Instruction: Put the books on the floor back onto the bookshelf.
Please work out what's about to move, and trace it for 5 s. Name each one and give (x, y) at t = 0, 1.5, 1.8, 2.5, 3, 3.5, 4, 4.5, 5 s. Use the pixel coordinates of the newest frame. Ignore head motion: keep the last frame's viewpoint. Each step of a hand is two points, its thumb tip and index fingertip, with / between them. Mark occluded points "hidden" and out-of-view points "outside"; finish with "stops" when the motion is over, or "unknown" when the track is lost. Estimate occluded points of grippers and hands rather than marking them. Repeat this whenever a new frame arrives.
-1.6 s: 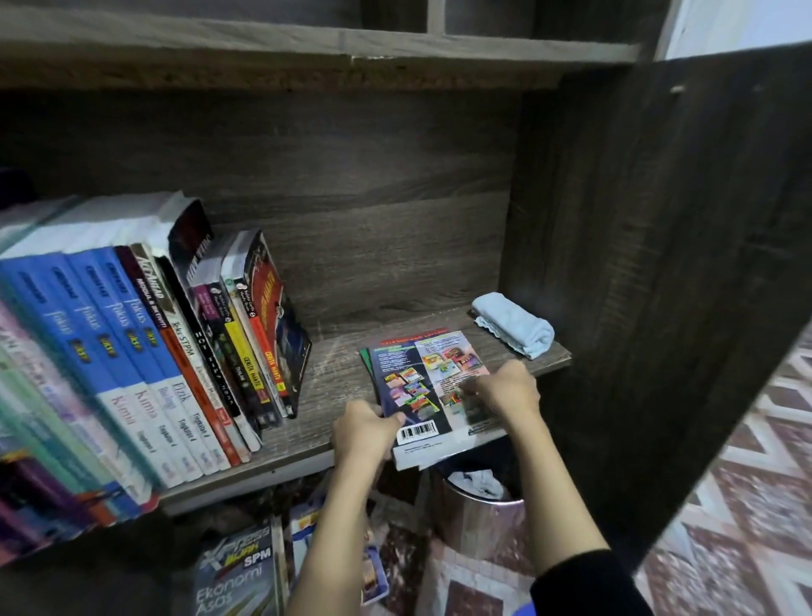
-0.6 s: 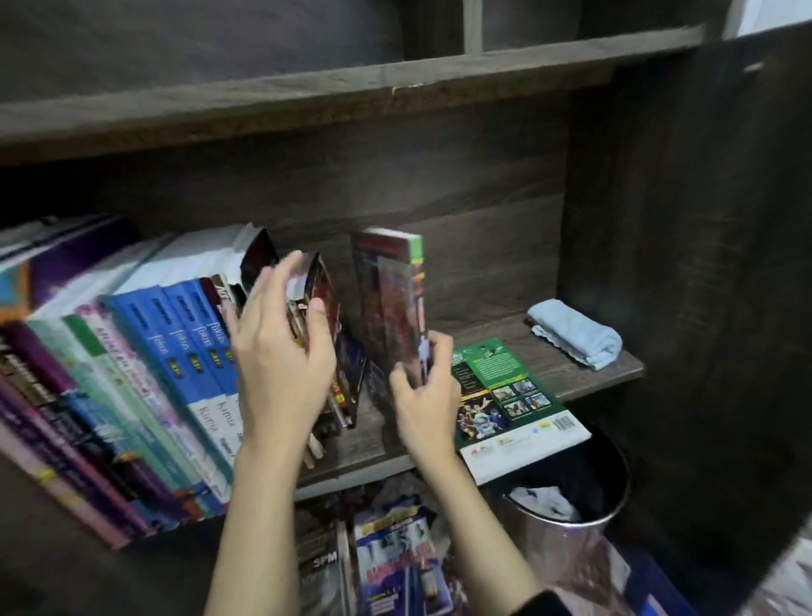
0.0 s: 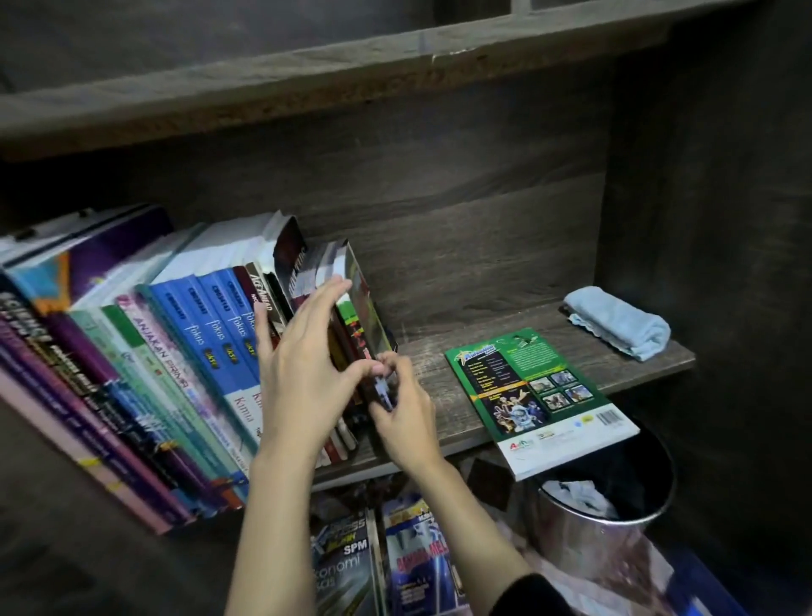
green-topped Concise reference book: (364, 324) (374, 321) (343, 261) stops
green comic book: (535, 398) (535, 398) (535, 398) (517, 392) (513, 396) (476, 310) (385, 322) (379, 337) (380, 326)
left hand: (390, 358)/(352, 273) (366, 340)/(337, 270) (363, 323)/(354, 271) (492, 419)/(486, 435) (454, 403)/(472, 407) (369, 306)/(376, 285) (407, 340)/(362, 255) (380, 338)/(344, 262) (376, 338)/(340, 270)
right hand: (371, 405)/(374, 362) (390, 401)/(389, 378) (423, 390)/(413, 368) (552, 391)/(592, 368) (534, 398)/(562, 394) (482, 359)/(511, 307) (404, 401)/(394, 352) (395, 436)/(384, 368) (394, 416)/(395, 371)

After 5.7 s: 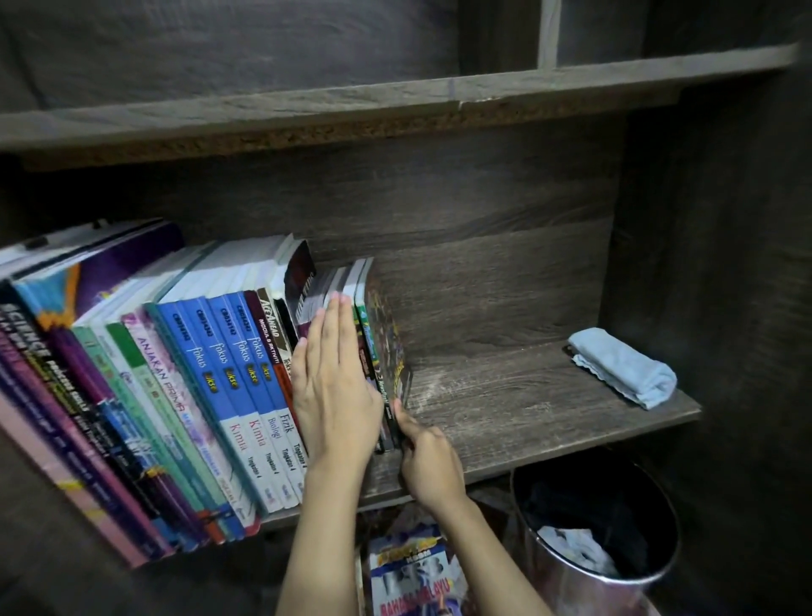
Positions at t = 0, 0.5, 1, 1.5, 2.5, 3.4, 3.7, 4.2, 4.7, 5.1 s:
green-topped Concise reference book: (360, 333) (360, 319) (359, 323) (354, 352) (259, 422) (248, 363) (273, 350) (319, 352) (330, 366) (321, 389)
green comic book: (383, 349) (350, 296) stops
left hand: (348, 378)/(335, 295) (368, 364)/(353, 308) (364, 342)/(352, 328) (387, 373)/(338, 353) (268, 391)/(245, 394) (261, 361)/(250, 368) (290, 352)/(275, 364) (324, 373)/(296, 336) (365, 390)/(317, 389) (347, 419)/(315, 409)
right hand: (415, 448)/(395, 392) (392, 422)/(393, 378) (394, 421)/(398, 377) (396, 425)/(393, 380) (389, 430)/(389, 362) (339, 342)/(344, 308) (347, 342)/(349, 307) (346, 339)/(352, 303) (336, 341)/(336, 303) (323, 348)/(323, 296)

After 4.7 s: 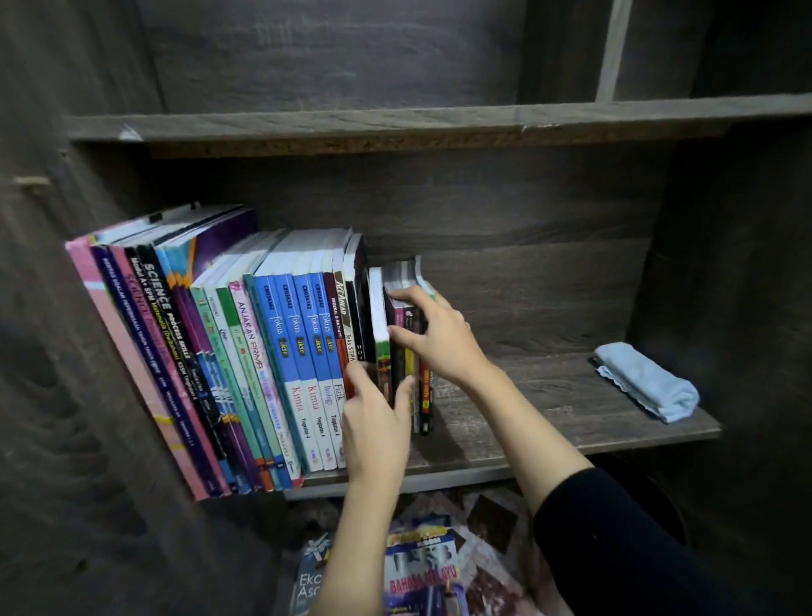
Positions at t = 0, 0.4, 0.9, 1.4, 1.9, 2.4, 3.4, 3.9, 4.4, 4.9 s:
green-topped Concise reference book: (382, 345) (374, 364) (368, 342) (368, 333) stops
green comic book: (425, 279) (425, 279) (425, 279) (425, 279) (425, 279) (424, 334) (341, 281) (251, 280) (337, 278) (378, 326)
left hand: (410, 370)/(367, 365) (394, 393)/(367, 381) (381, 387)/(379, 362) (381, 388)/(373, 364) (382, 401)/(377, 368) (440, 364)/(403, 347) (354, 315)/(339, 351) (286, 315)/(274, 347) (348, 316)/(337, 334) (386, 365)/(369, 342)
right hand: (387, 325)/(388, 292) (375, 330)/(378, 285) (416, 408)/(418, 349) (427, 417)/(422, 371) (419, 420)/(422, 370) (418, 437)/(424, 396) (444, 348)/(448, 283) (371, 327)/(369, 279) (398, 327)/(397, 291) (401, 327)/(401, 291)

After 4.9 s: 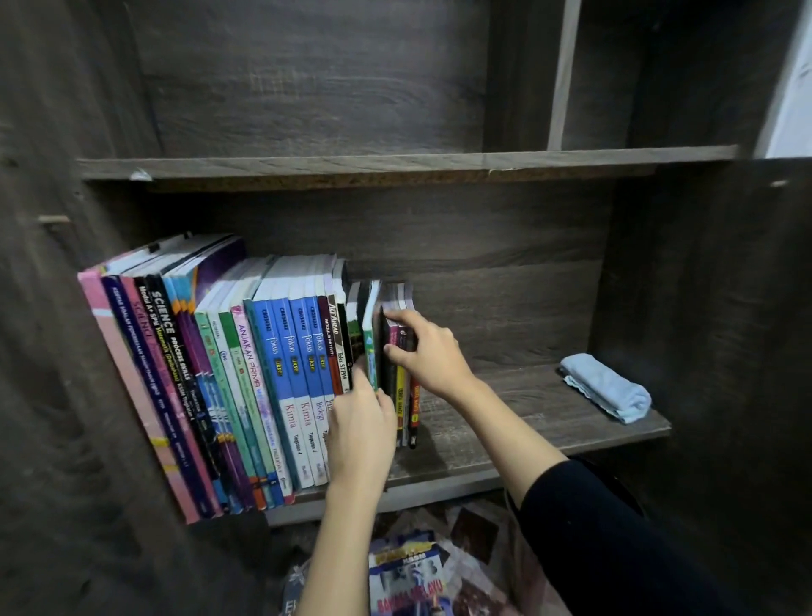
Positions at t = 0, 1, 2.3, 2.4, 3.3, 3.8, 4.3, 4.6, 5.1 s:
white manga book with pastel cover: (409, 404) (409, 404) (409, 404) (409, 404) (409, 404) (393, 316) (392, 349) (391, 349) (386, 375)
left hand: (376, 379)/(358, 359) (374, 408)/(366, 391) (405, 429)/(367, 376) (405, 425)/(368, 377) (399, 343)/(391, 319) (404, 347)/(396, 332) (396, 364)/(381, 344) (409, 376)/(381, 363) (397, 393)/(379, 356)
right hand: (387, 345)/(385, 311) (372, 345)/(369, 308) (381, 354)/(367, 302) (386, 352)/(386, 294) (408, 384)/(403, 353) (410, 389)/(404, 352) (409, 387)/(404, 355) (408, 395)/(401, 357) (409, 403)/(406, 361)

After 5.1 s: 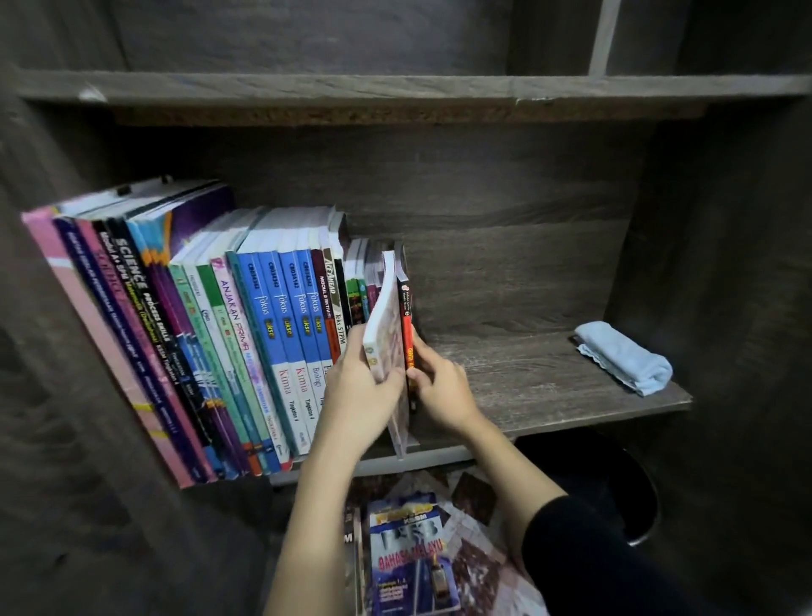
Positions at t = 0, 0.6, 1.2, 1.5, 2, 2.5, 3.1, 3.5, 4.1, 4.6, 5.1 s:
white manga book with pastel cover: (387, 340) (386, 349) (400, 354) (431, 319) (409, 317) (401, 318) (402, 319) (401, 317) (399, 312) (406, 321) (406, 321)
left hand: (399, 361)/(380, 320) (389, 357)/(379, 337) (398, 355)/(390, 341) (442, 336)/(432, 329) (439, 347)/(397, 281) (417, 353)/(398, 308) (404, 355)/(394, 342) (407, 353)/(394, 341) (407, 352)/(395, 345) (429, 388)/(436, 396) (394, 544)/(401, 549)
right hand: (412, 370)/(409, 326) (411, 368)/(405, 329) (446, 387)/(452, 344) (440, 443)/(448, 351) (411, 385)/(412, 349) (403, 398)/(406, 341) (407, 413)/(408, 358) (408, 408)/(407, 359) (413, 402)/(408, 351) (468, 418)/(455, 413) (460, 537)/(454, 538)

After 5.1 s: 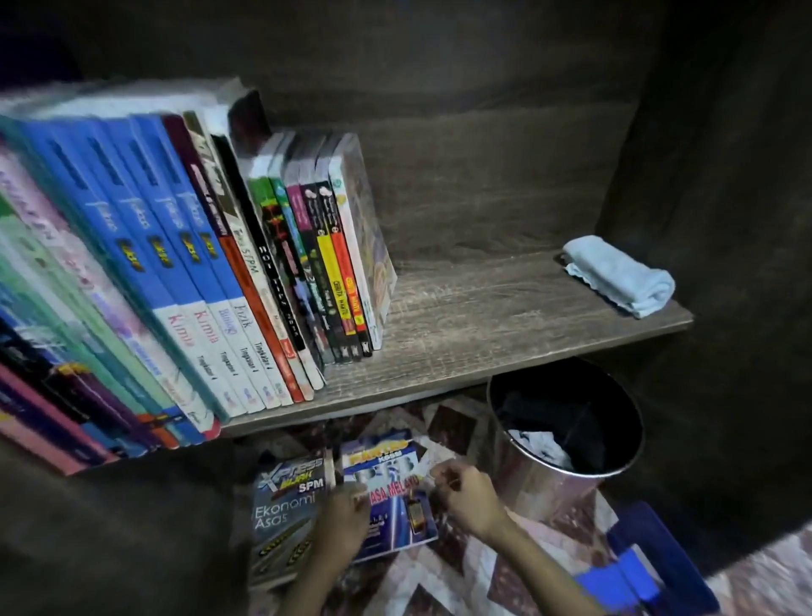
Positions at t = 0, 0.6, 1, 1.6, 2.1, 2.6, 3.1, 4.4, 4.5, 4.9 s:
blue Bahasa Melayu book stack: (388, 495) (384, 488) (390, 491) (397, 490) (433, 481) (548, 457) (508, 351) (480, 325) (481, 306) (509, 273)
left hand: (365, 492)/(374, 496) (377, 528)/(355, 523) (375, 514)/(351, 522) (365, 480)/(367, 510) (389, 461)/(390, 481) (486, 437)/(466, 454) (466, 352)/(470, 370) (463, 323)/(469, 325) (447, 300)/(471, 307) (471, 342)/(489, 331)
right hand: (436, 479)/(430, 480) (406, 508)/(420, 506) (404, 496)/(421, 522) (407, 491)/(422, 506) (451, 481)/(468, 487) (600, 477)/(608, 467) (539, 348)/(561, 343) (516, 377)/(496, 338) (528, 370)/(511, 314) (525, 303)/(542, 293)

